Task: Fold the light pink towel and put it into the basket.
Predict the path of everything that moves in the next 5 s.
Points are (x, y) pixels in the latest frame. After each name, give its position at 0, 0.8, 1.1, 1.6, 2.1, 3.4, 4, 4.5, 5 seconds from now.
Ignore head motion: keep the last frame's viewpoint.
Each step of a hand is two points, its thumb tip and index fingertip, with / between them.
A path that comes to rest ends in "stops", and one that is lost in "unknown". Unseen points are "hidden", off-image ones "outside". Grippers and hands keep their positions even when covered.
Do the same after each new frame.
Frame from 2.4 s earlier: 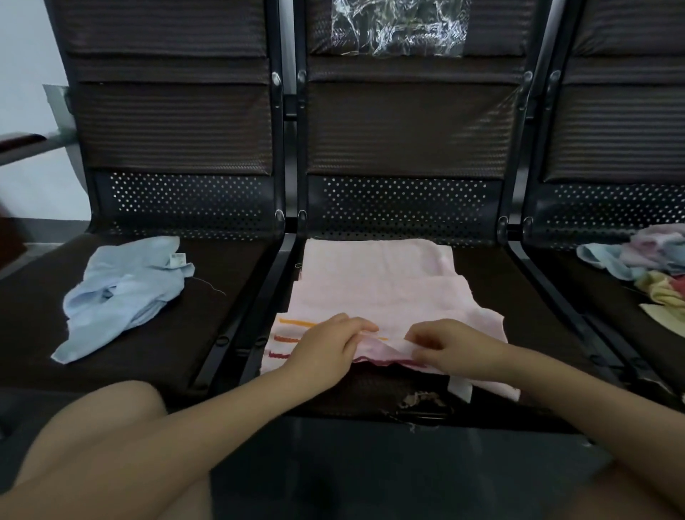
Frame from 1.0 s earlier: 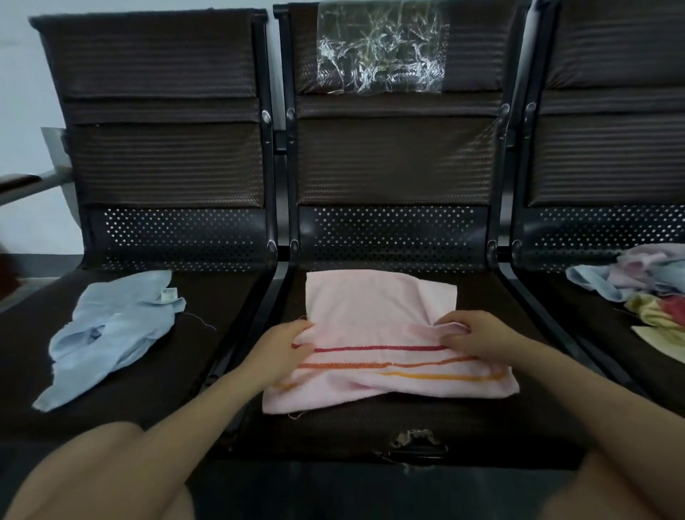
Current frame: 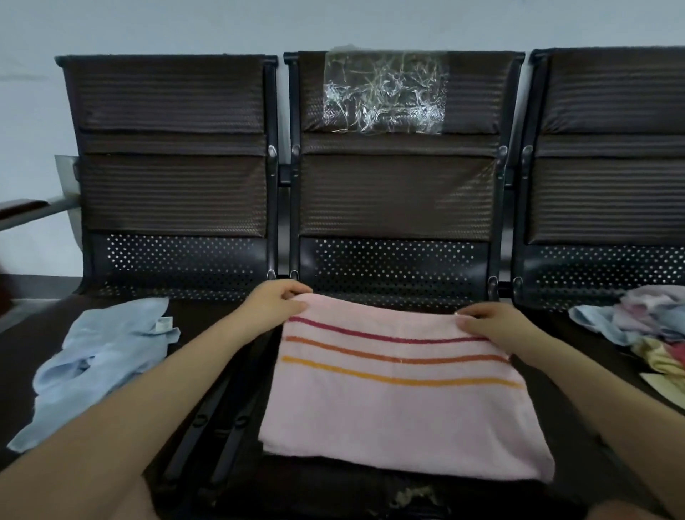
light pink striped towel: (402, 388) (389, 390) (392, 391) (386, 380) (372, 342) (378, 398) (362, 373) stops
left hand: (305, 304)/(314, 291) (309, 320)/(316, 313) (315, 327)/(323, 318) (285, 309)/(294, 296) (229, 228)/(235, 208) (269, 284)/(278, 277) (278, 344)/(271, 328) (303, 406)/(308, 382) (334, 408)/(338, 387)
right hand: (457, 319)/(453, 314) (443, 333)/(447, 341) (442, 337)/(442, 332) (461, 344)/(449, 332) (500, 247)/(492, 237) (443, 278)/(436, 271) (434, 342)/(440, 332) (452, 385)/(457, 365) (451, 403)/(437, 384)

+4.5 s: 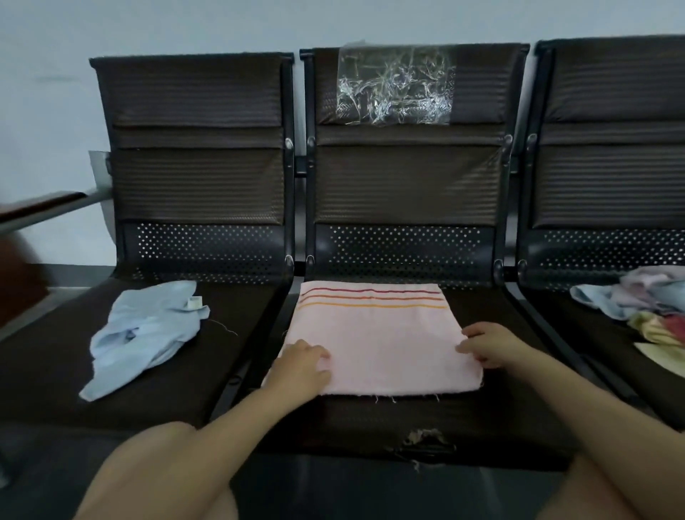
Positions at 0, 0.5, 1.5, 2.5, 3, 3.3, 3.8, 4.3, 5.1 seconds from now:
light pink striped towel: (379, 340) (376, 339) (374, 335) (373, 332) (395, 379) (386, 374) (382, 368) (381, 360) (365, 356)
left hand: (325, 368)/(328, 349) (353, 369)/(355, 353) (355, 382)/(359, 377) (284, 366)/(295, 348) (283, 350)/(303, 334) (284, 343)/(302, 333) (290, 332)/(311, 324) (291, 325)/(288, 300) (306, 345)/(293, 321)
right hand: (458, 351)/(462, 335) (457, 365)/(444, 350) (409, 381)/(403, 379) (468, 370)/(454, 356) (497, 352)/(481, 345) (471, 326)/(458, 320) (456, 329)/(446, 325) (454, 328)/(464, 311) (438, 319)/(437, 297)

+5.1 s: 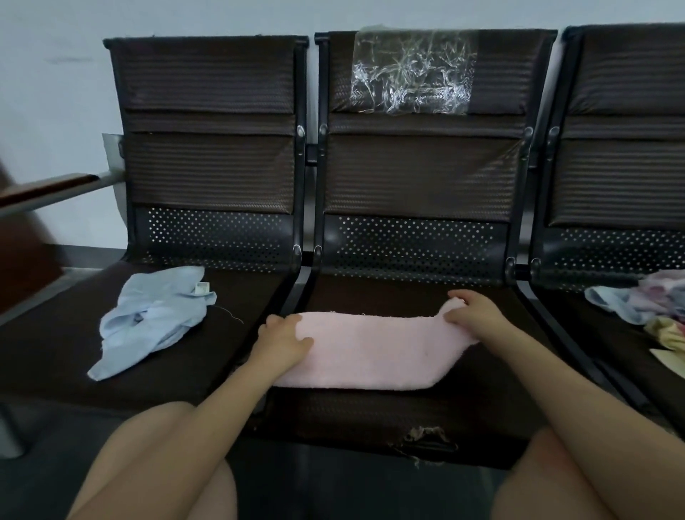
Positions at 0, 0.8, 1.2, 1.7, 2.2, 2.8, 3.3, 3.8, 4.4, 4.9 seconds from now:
light pink striped towel: (369, 350) (360, 350) (362, 350) (352, 344) (388, 341) (360, 339) (357, 340) (372, 343) (347, 335) (129, 306)
left hand: (310, 335)/(299, 312) (376, 332)/(364, 313) (361, 326)/(364, 305) (354, 330)/(351, 313) (363, 313)/(365, 308) (345, 327)/(328, 300) (348, 327)/(330, 312) (364, 323)/(354, 292) (334, 314)/(328, 296) (139, 279)/(132, 254)
right hand: (445, 316)/(445, 293) (412, 339)/(413, 322) (392, 333)/(399, 313) (384, 336)/(379, 314) (408, 312)/(395, 282) (377, 336)/(383, 318) (371, 332)/(384, 318) (379, 323)/(378, 323) (360, 316)/(357, 290) (186, 269)/(182, 246)

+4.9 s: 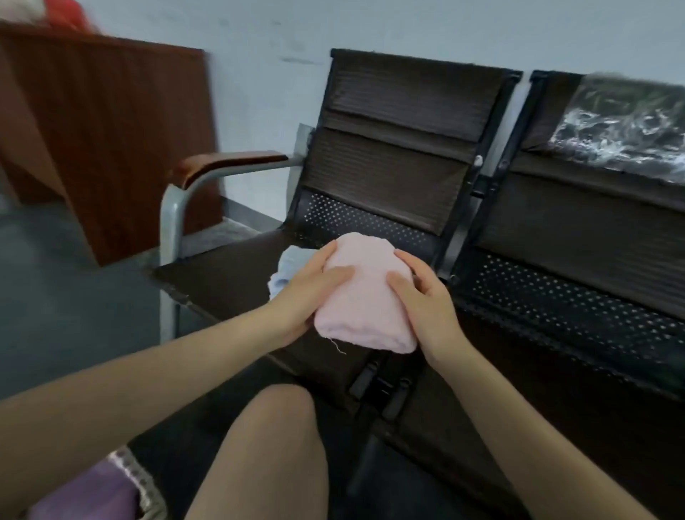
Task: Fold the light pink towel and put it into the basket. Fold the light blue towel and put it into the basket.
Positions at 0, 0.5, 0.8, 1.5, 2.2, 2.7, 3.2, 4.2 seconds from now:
light pink striped towel: (366, 293) (64, 395) outside outside outside hidden hidden hidden
light blue towel: (291, 270) (291, 270) (291, 270) (291, 270) (291, 270) (303, 286) (305, 299) (523, 422)
left hand: (354, 267)/(346, 242) (91, 377)/(87, 356) outside outside (21, 464)/(37, 439) (273, 273)/(272, 263) (295, 274)/(293, 272) (457, 371)/(457, 365)
right hand: (393, 271)/(392, 250) (114, 374)/(120, 343) (13, 476)/(22, 435) outside/(77, 494) (87, 446)/(84, 432) (328, 275)/(332, 270) (323, 280)/(324, 284) (558, 424)/(556, 435)

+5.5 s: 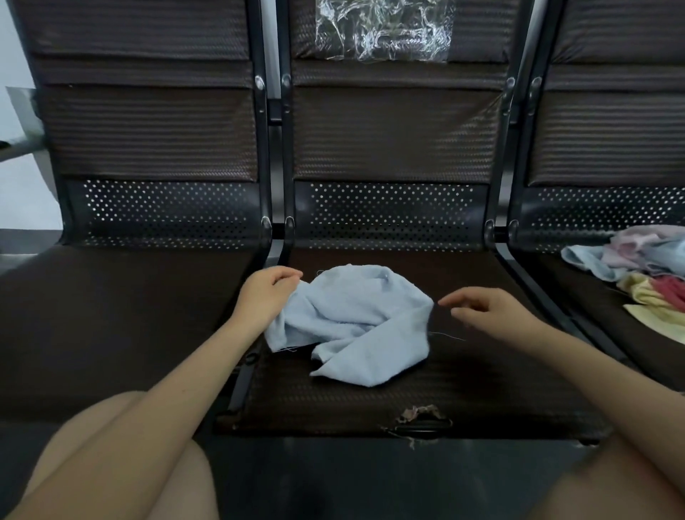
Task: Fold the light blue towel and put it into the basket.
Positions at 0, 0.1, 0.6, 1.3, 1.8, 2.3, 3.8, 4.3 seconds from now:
light blue towel: (359, 324) (360, 324) (353, 321) (400, 311) (404, 321) (372, 336) (369, 326) (374, 350)
left hand: (293, 273)/(302, 271) (307, 286)/(305, 283) (288, 270)/(294, 262) (315, 307)/(318, 301) (319, 290)/(317, 290) (301, 282)/(280, 279) (319, 296)/(303, 267) (355, 347)/(364, 316)
right hand: (448, 311)/(437, 304) (438, 299)/(436, 281) (395, 288)/(391, 267) (438, 291)/(441, 274) (402, 303)/(401, 302) (383, 286)/(373, 288) (446, 291)/(461, 276) (437, 274)/(427, 263)

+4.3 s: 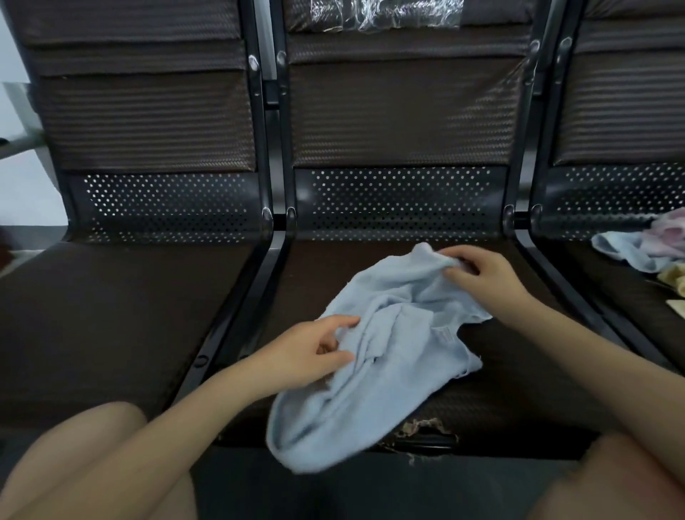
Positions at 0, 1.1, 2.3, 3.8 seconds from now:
light blue towel: (380, 348) (369, 366) (357, 318) (360, 307)
left hand: (351, 352)/(362, 316) (334, 318)/(341, 298) (310, 245)/(296, 232) (261, 279)/(249, 263)
right hand: (445, 269)/(433, 256) (458, 309)/(450, 290) (435, 235)/(444, 219) (480, 243)/(484, 232)

